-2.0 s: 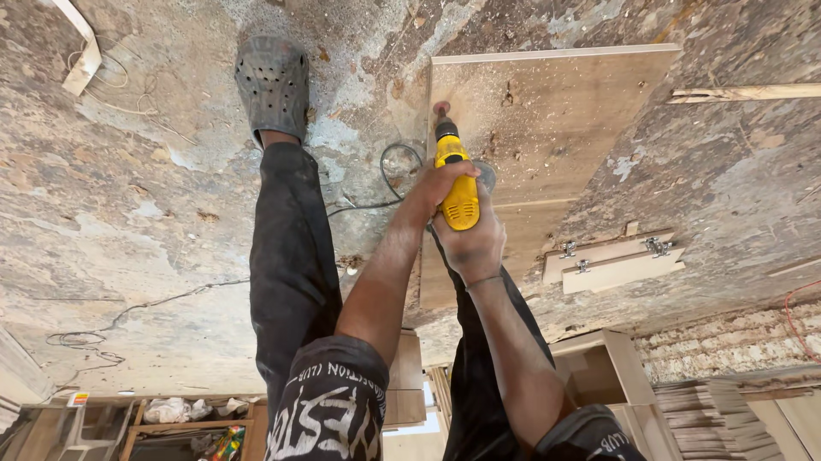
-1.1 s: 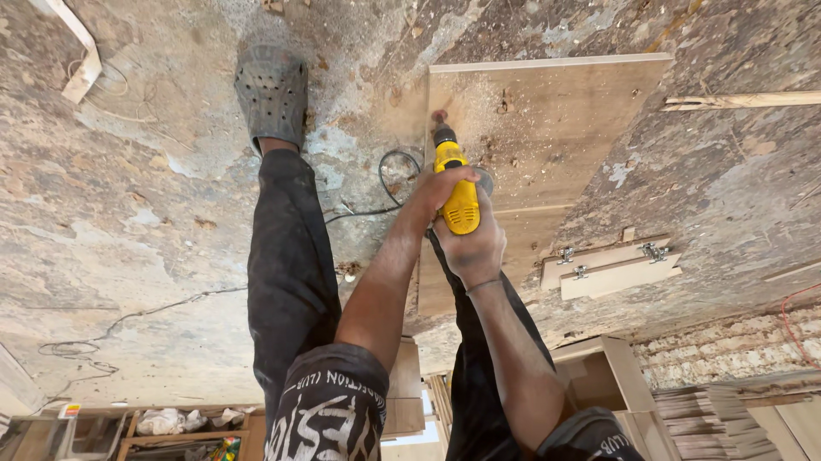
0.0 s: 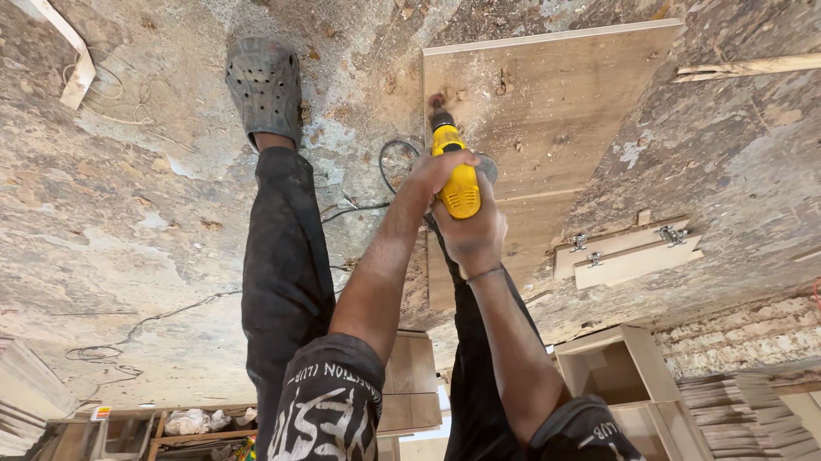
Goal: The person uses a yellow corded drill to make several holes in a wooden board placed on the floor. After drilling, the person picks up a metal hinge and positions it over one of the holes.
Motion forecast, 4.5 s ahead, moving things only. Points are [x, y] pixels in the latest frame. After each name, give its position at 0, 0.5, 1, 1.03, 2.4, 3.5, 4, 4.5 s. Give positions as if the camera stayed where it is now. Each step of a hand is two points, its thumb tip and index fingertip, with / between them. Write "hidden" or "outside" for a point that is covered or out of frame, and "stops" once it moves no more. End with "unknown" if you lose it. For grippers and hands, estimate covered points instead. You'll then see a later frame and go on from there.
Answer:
yellow corded drill: [455, 173] [454, 169] [459, 238] [459, 244] [571, 242] [414, 353] [418, 308] [422, 299]
left hand: [473, 159]/[464, 160] [473, 156]/[463, 161] [473, 232]/[465, 225] [472, 235]/[462, 224] [381, 256]/[359, 242] [430, 322]/[418, 311] [422, 264]/[421, 271] [420, 256]/[422, 262]
right hand: [437, 199]/[470, 169] [435, 193]/[460, 172] [442, 270]/[464, 245] [442, 274]/[463, 249] [569, 272]/[560, 250] [410, 380]/[425, 359] [428, 329]/[421, 316] [438, 322]/[423, 307]

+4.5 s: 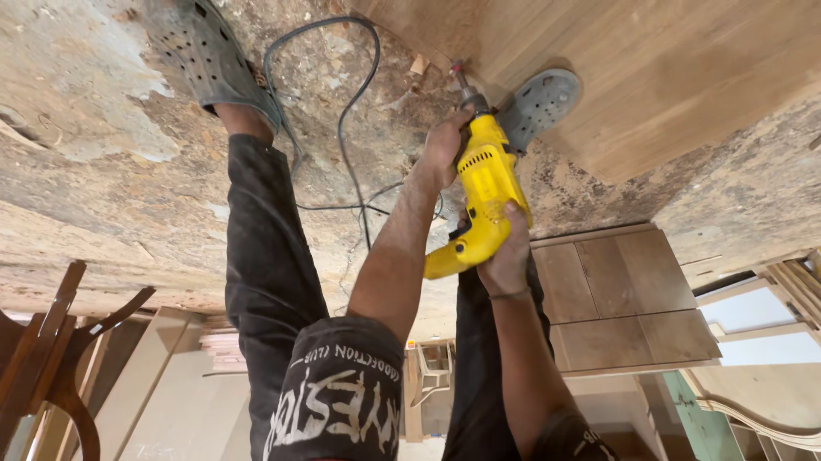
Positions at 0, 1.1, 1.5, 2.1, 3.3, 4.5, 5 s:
yellow corded drill: [490, 177] [492, 175] [492, 171] [486, 166] stops
left hand: [470, 105]/[485, 114] [492, 101]/[470, 119] [489, 99]/[472, 119] [483, 90]/[476, 112] [496, 122]/[492, 134] [492, 116]/[490, 131] [489, 114]/[490, 126]
right hand: [512, 203]/[485, 188] [515, 196]/[482, 183] [515, 193]/[482, 183] [498, 184]/[481, 173] [476, 188]/[490, 168] [469, 186]/[490, 161] [463, 188]/[489, 158]

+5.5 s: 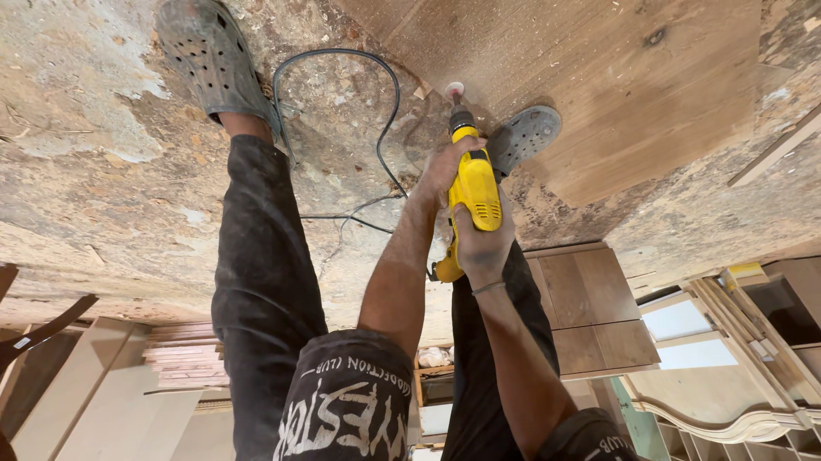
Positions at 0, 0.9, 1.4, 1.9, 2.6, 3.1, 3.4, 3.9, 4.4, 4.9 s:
yellow corded drill: [475, 181] [479, 172] [477, 170] [477, 169] [477, 169] [481, 168] [481, 170] [478, 168] [480, 160] [476, 176]
left hand: [480, 141]/[481, 148] [478, 131]/[485, 138] [474, 129]/[486, 135] [472, 126]/[487, 130] [471, 126]/[489, 130] [475, 123]/[489, 130] [477, 129]/[488, 132] [476, 127]/[486, 136] [475, 117]/[488, 121] [479, 134]/[488, 138]
right hand: [459, 207]/[481, 181] [463, 198]/[489, 171] [461, 198]/[492, 167] [460, 200]/[493, 166] [461, 201]/[494, 164] [464, 199]/[495, 163] [465, 200]/[496, 164] [461, 197]/[491, 166] [464, 189]/[495, 155] [458, 207]/[491, 179]

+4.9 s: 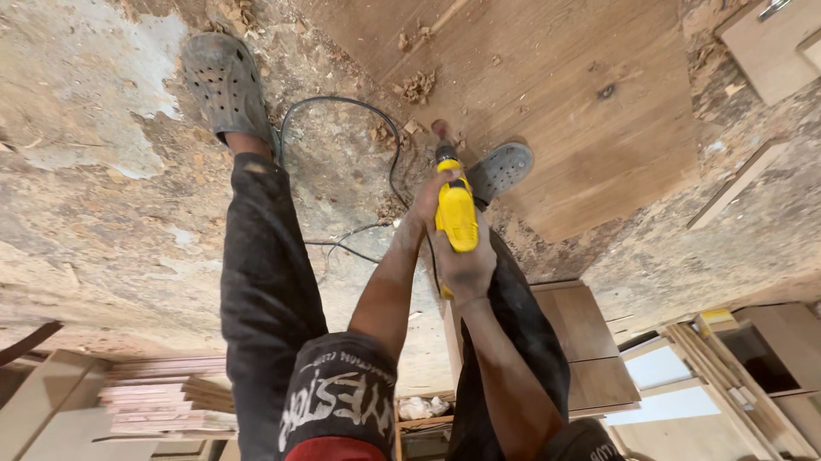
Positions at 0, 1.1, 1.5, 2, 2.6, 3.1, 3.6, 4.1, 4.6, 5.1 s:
yellow corded drill: [455, 206] [438, 253] [446, 246] [454, 239] [455, 235] [470, 250] [519, 335] [518, 345] [545, 363] [561, 358]
left hand: [458, 170]/[466, 174] [431, 186]/[438, 206] [442, 185]/[445, 203] [457, 197]/[452, 203] [459, 195]/[451, 198] [466, 206]/[454, 205] [528, 303]/[514, 288] [487, 320]/[475, 310] [527, 316]/[514, 309] [561, 300]/[564, 313]
right hand: [439, 232]/[468, 208] [433, 287]/[458, 257] [444, 273]/[461, 250] [452, 264]/[464, 244] [454, 257]/[464, 237] [485, 271]/[485, 250] [517, 371]/[520, 336] [517, 365]/[509, 346] [552, 382]/[535, 359] [573, 393]/[558, 370]

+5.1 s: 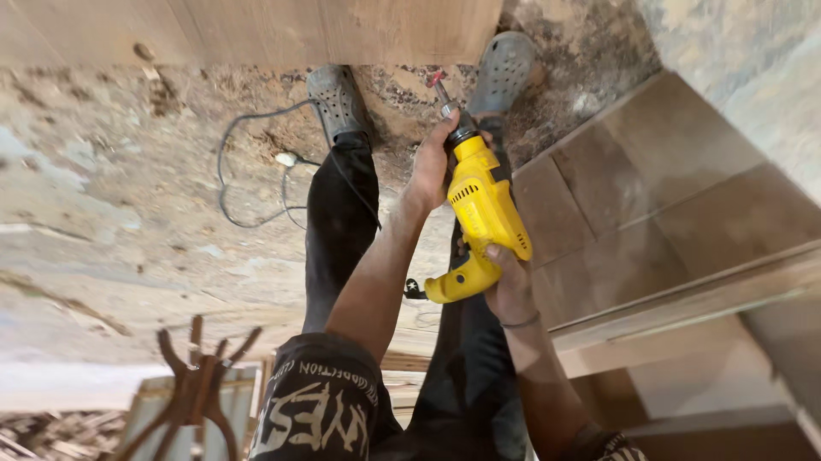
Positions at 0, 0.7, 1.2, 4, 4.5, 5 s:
yellow corded drill: [482, 201] [537, 97] [509, 94] [459, 75] [458, 78] [439, 91]
left hand: [451, 113]/[479, 129] [460, 138]/[450, 141] [435, 145]/[417, 134] unknown
right hand: [493, 247]/[477, 221] [550, 128]/[534, 118] [512, 128]/[510, 110] [465, 112]/[470, 85] [465, 115]/[470, 89] [443, 127]/[444, 108]

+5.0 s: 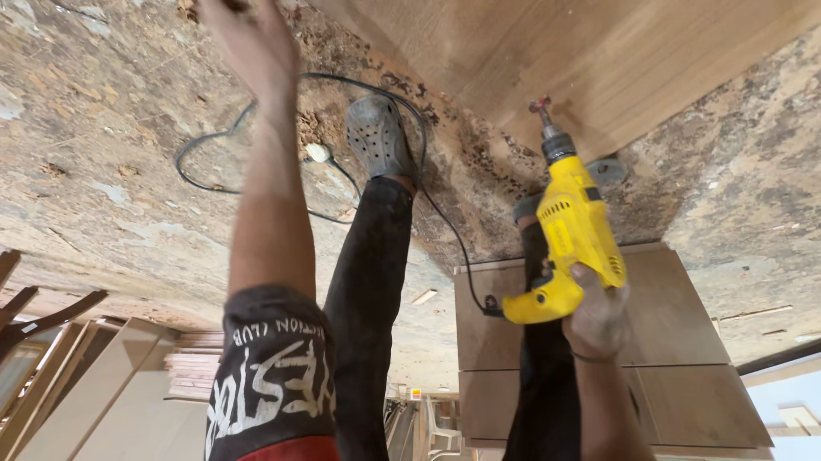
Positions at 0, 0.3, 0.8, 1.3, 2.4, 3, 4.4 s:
yellow corded drill: [577, 227] [571, 250] [593, 274] [575, 255] [582, 250] [579, 248] [580, 242]
left hand: outside [491, 184]/[483, 182] [579, 194]/[587, 208] [571, 193]/[568, 205] [581, 189]/[576, 201] [579, 186]/[574, 201] [591, 207]/[586, 217]
right hand: [571, 267]/[568, 240] [570, 288]/[567, 264] [599, 312]/[601, 287] [571, 290]/[581, 272] [584, 284]/[582, 266] [575, 275]/[585, 259] [562, 270]/[597, 242]

